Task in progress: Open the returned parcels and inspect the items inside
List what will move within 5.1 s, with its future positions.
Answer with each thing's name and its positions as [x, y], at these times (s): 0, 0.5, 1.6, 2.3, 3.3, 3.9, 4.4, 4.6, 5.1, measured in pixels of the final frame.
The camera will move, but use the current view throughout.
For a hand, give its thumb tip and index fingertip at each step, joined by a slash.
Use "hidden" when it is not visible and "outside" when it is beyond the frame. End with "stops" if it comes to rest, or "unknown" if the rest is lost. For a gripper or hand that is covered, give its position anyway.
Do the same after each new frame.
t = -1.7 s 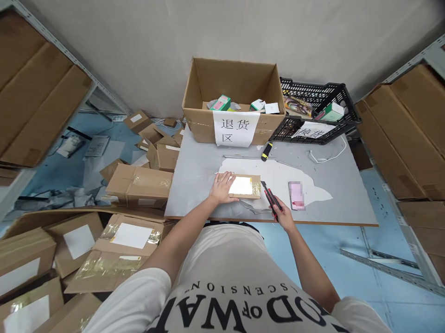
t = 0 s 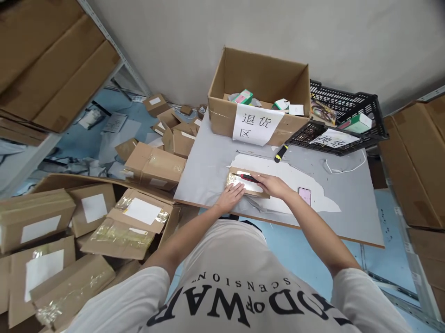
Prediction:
red and black utility knife: [249, 179] [245, 177] [264, 182] [305, 203] [284, 204] [283, 204] [281, 216] [293, 217] [275, 199]
left hand: [240, 199]/[246, 190] [239, 201]/[246, 189] [238, 203]/[245, 190] [240, 198]/[248, 188] [243, 196]/[245, 168] [245, 194]/[246, 168] [247, 194]/[245, 167] [245, 196]/[245, 168] [234, 159]/[238, 167]
right hand: [258, 184]/[250, 175] [254, 183]/[243, 176] [276, 186]/[261, 182] [317, 211]/[306, 200] [286, 213]/[286, 202] [286, 211]/[285, 202] [286, 225]/[282, 214] [295, 225]/[295, 215] [275, 201]/[274, 200]

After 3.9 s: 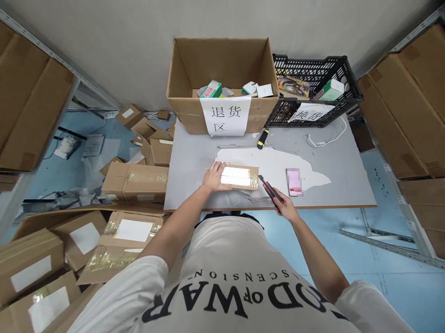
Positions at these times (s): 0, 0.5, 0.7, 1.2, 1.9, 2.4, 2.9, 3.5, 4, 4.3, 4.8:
small cardboard parcel with white label: [238, 177] [237, 175] [238, 176] [236, 177] [230, 171] [230, 174] [230, 174] [226, 170] [226, 172] [230, 171] [231, 172]
red and black utility knife: [270, 191] [270, 203] [282, 200] [261, 187] [246, 149] [248, 153] [246, 178] [233, 154] [230, 152] [261, 170] [260, 182]
left hand: [231, 189]/[226, 163] [232, 188]/[226, 162] [231, 191]/[226, 163] [212, 157]/[220, 164] [199, 190]/[212, 184] [209, 183]/[216, 185] [207, 166]/[222, 168] [221, 184]/[219, 178] unknown
right hand: [273, 197]/[273, 187] [275, 211]/[271, 199] [284, 208]/[284, 198] [261, 189]/[260, 188] [246, 151]/[246, 151] [247, 154]/[249, 154] [246, 181]/[246, 179] [235, 157]/[235, 156] [235, 155]/[235, 153] [263, 173]/[263, 172] [261, 187]/[261, 182]

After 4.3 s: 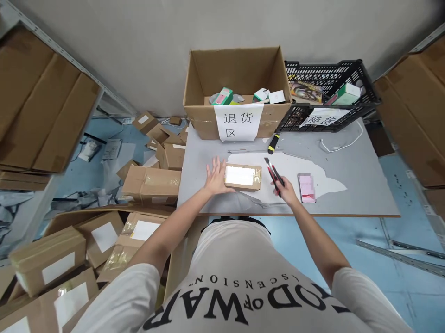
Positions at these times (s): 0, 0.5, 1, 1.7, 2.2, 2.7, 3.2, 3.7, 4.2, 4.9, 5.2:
red and black utility knife: [274, 176] [273, 187] [270, 185] [269, 189] [271, 206] [273, 193] [275, 183] [273, 186] [256, 187] stops
left hand: [239, 190]/[226, 162] [234, 192]/[234, 163] [234, 190]/[233, 163] [235, 191]/[233, 163] [235, 190]/[233, 163] [235, 192]/[231, 165] [233, 198]/[234, 179] [238, 203]/[239, 183] [241, 206]/[238, 183] [240, 211]/[238, 184] [236, 204]/[238, 183]
right hand: [276, 179]/[275, 177] [274, 193]/[273, 188] [275, 190]/[272, 187] [274, 197]/[271, 193] [276, 209]/[272, 205] unknown

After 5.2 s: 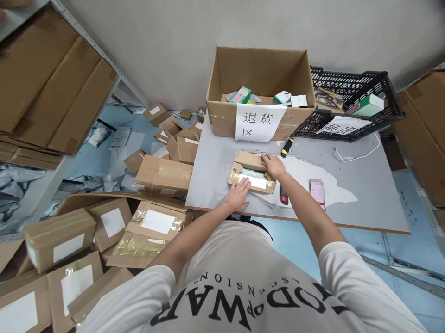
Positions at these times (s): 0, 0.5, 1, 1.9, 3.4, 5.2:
small cardboard parcel with white label: [253, 174] [253, 174] [253, 175] [253, 177] [243, 166] [245, 165]
white folded paper slip: hidden hidden [252, 176] [252, 176] [252, 176] [203, 174]
pale green product box: hidden hidden [258, 177] [258, 177] [258, 177] [240, 167]
left hand: [248, 203]/[251, 183] [228, 186]/[236, 164] [228, 186]/[236, 165] [245, 180]/[234, 159] [231, 182]/[222, 157] [208, 174]/[203, 171]
right hand: [263, 162]/[261, 156] [243, 185]/[244, 171] [241, 185]/[239, 183] [261, 186]/[265, 178] [258, 179]/[269, 162] [257, 173]/[252, 164]

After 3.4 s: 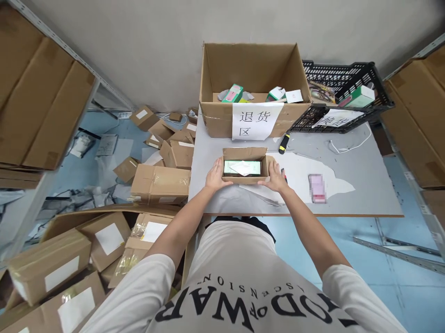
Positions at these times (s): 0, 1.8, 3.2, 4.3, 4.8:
white folded paper slip: [243, 168] [203, 178] stops
pale green product box: [249, 167] [240, 168] [317, 179] [280, 190] [276, 186]
left hand: [232, 183]/[221, 159] [208, 177]/[202, 175] [298, 216]/[299, 193] [276, 200]/[272, 183] [273, 194]/[272, 179]
right hand: [260, 179]/[270, 160] [258, 172]/[252, 164] [335, 192]/[330, 176] [289, 197]/[287, 186] [282, 211]/[277, 203]

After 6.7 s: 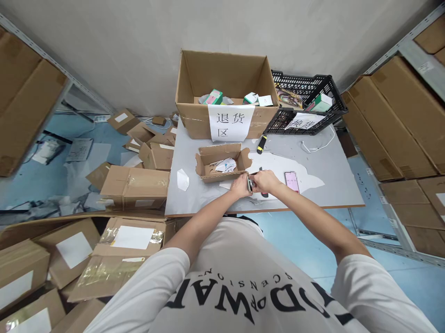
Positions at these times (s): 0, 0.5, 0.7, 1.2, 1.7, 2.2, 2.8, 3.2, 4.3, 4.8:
pale green product box: [251, 184] [253, 186] [254, 189] [254, 189] [251, 187] [249, 189] [244, 190] [244, 190] hidden hidden
pale blue bottle: hidden hidden [253, 183] [254, 183] [256, 178] [264, 170] [269, 161] [263, 168] [257, 181] [251, 179]
left hand: [251, 193]/[249, 179] [250, 195]/[250, 181] [250, 194]/[250, 181] [247, 195]/[249, 181] [247, 194]/[242, 174] [239, 198]/[235, 182] [234, 199]/[232, 188] [265, 191]/[257, 168] [251, 194]/[251, 181] [256, 200]/[244, 182]
right hand: [255, 188]/[254, 182] [258, 188]/[258, 184] [258, 187]/[258, 183] [259, 187]/[258, 182] [270, 178]/[266, 173] [285, 172]/[279, 165] [295, 159]/[290, 155] [281, 152]/[277, 151] [265, 178]/[263, 167] [271, 173]/[260, 167]

